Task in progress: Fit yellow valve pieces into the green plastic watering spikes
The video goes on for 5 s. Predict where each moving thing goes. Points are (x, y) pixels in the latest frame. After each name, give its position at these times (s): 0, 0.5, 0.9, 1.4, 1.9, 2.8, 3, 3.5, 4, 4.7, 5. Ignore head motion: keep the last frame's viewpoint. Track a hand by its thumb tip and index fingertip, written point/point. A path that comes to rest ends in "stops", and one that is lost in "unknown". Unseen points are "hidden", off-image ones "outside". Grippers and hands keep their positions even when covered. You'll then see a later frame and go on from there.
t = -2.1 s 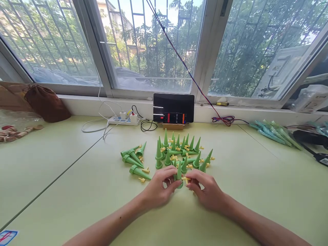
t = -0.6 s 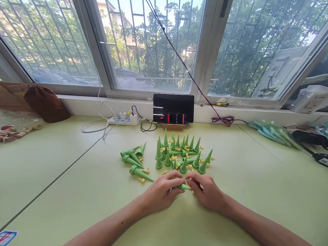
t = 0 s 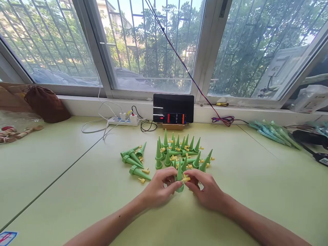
left hand: (184, 182)/(178, 188) (184, 184)/(180, 189) (183, 186)/(172, 191) (183, 187)/(184, 191) (183, 182)/(174, 188) (184, 180)/(177, 185) (183, 182)/(172, 188) (182, 187)/(179, 193) (182, 188)/(182, 192) (184, 181)/(182, 185) (185, 182)/(184, 186)
right hand: (188, 181)/(185, 179) (187, 182)/(183, 183) (187, 183)/(185, 188) (188, 182)/(190, 192) (188, 180)/(185, 182) (189, 183)/(182, 181) (189, 182)/(183, 184) (189, 182)/(187, 188) (189, 181)/(187, 188) (189, 181)/(183, 177) (189, 181)/(182, 178)

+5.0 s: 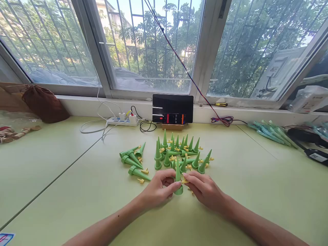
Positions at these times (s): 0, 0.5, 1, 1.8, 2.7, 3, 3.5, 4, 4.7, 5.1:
green plastic watering spike: (178, 178) (179, 179) (180, 180) (181, 179) (178, 174) (179, 177) (182, 182) (183, 183) (179, 177) (179, 178)
left hand: (185, 183)/(183, 186) (184, 185)/(179, 189) (183, 185)/(173, 191) (181, 184)/(177, 190) (183, 180)/(179, 186) (182, 181)/(176, 189) (183, 187)/(182, 193) (184, 190)/(183, 193) (184, 182)/(181, 188) (183, 183)/(176, 190)
right hand: (188, 182)/(181, 179) (188, 183)/(180, 183) (189, 184)/(185, 190) (188, 183)/(187, 190) (189, 183)/(184, 180) (190, 184)/(185, 183) (191, 185)/(188, 189) (190, 182)/(191, 192) (190, 182)/(182, 177) (189, 182)/(181, 179)

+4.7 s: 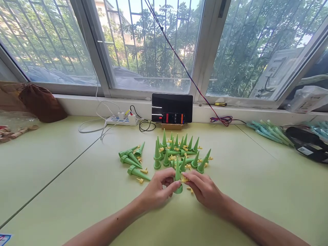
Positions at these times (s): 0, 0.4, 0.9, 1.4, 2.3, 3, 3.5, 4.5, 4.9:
green plastic watering spike: (178, 176) (178, 177) (180, 181) (180, 180) (178, 173) (181, 179) (183, 185) (178, 177) (180, 180)
left hand: (183, 181)/(181, 187) (182, 182)/(175, 189) (180, 185)/(182, 188) (179, 183)/(182, 186) (182, 177)/(179, 184) (181, 185)/(176, 192) (182, 188)/(186, 190) (182, 181)/(178, 188) (181, 186)/(174, 193)
right hand: (189, 181)/(181, 177) (188, 181)/(180, 178) (188, 181)/(185, 188) (188, 180)/(187, 188) (189, 182)/(184, 179) (190, 182)/(186, 187) (189, 180)/(193, 193) (187, 184)/(181, 182) (188, 185)/(186, 192)

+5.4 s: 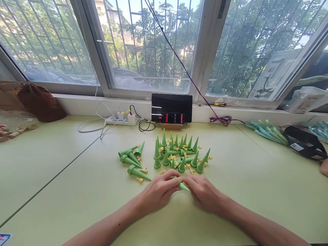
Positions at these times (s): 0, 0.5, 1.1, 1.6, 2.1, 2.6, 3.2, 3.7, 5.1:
green plastic watering spike: (183, 187) (185, 178) (178, 184) (179, 184) (179, 184) (180, 182) (179, 184) (178, 187) (179, 183)
left hand: (177, 185)/(187, 183) (177, 176)/(178, 168) (181, 177)/(180, 170) (181, 181)/(182, 173) (180, 182)/(181, 177) (180, 182)/(181, 177) (180, 177)/(178, 177) (182, 177)/(178, 176) (179, 179)/(179, 178)
right hand: (187, 184)/(184, 190) (191, 176)/(186, 177) (188, 180)/(183, 178) (189, 181)/(184, 182) (188, 180)/(185, 185) (187, 177)/(192, 191) (184, 179)/(188, 189) stops

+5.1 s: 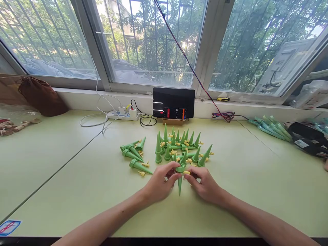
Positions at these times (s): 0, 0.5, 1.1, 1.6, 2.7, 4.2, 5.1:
green plastic watering spike: (180, 177) (180, 177) (177, 183) (176, 183) (176, 186) stops
small yellow valve: (187, 173) (187, 173) (182, 174) (180, 177) stops
left hand: (180, 173)/(180, 173) (179, 173)/(180, 174) (179, 173)/(177, 174) (177, 173)/(171, 180) (155, 172)/(150, 173) (142, 177)/(143, 172) (142, 183)/(146, 177)
right hand: (185, 174)/(188, 183) (184, 173)/(187, 182) (190, 165)/(187, 171) (190, 165)/(189, 173) (193, 163)/(193, 171) stops

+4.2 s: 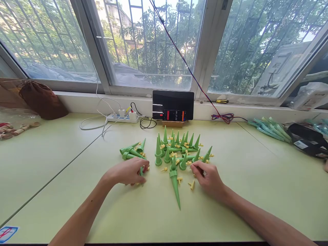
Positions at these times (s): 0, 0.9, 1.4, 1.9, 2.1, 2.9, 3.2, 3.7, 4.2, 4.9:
small yellow valve: hidden hidden (168, 177) (172, 179) (174, 179) (181, 182) (182, 179) (183, 178) (183, 176) (184, 174)
left hand: (142, 180)/(143, 175) (142, 186)/(147, 180) (175, 180)/(173, 183) (179, 180)/(179, 183) (179, 181)/(179, 184) (181, 182)/(179, 186) (180, 179)/(178, 182) (180, 179)/(179, 181) (179, 176)/(178, 179) (174, 169)/(173, 176)
right hand: (192, 165)/(193, 174) (192, 166)/(192, 173) (187, 173)/(187, 179) (185, 177)/(182, 178) (184, 177)/(181, 180) (183, 179)/(183, 186) (186, 177)/(185, 184) (185, 177)/(183, 181) (184, 177)/(182, 178) (187, 173)/(185, 177)

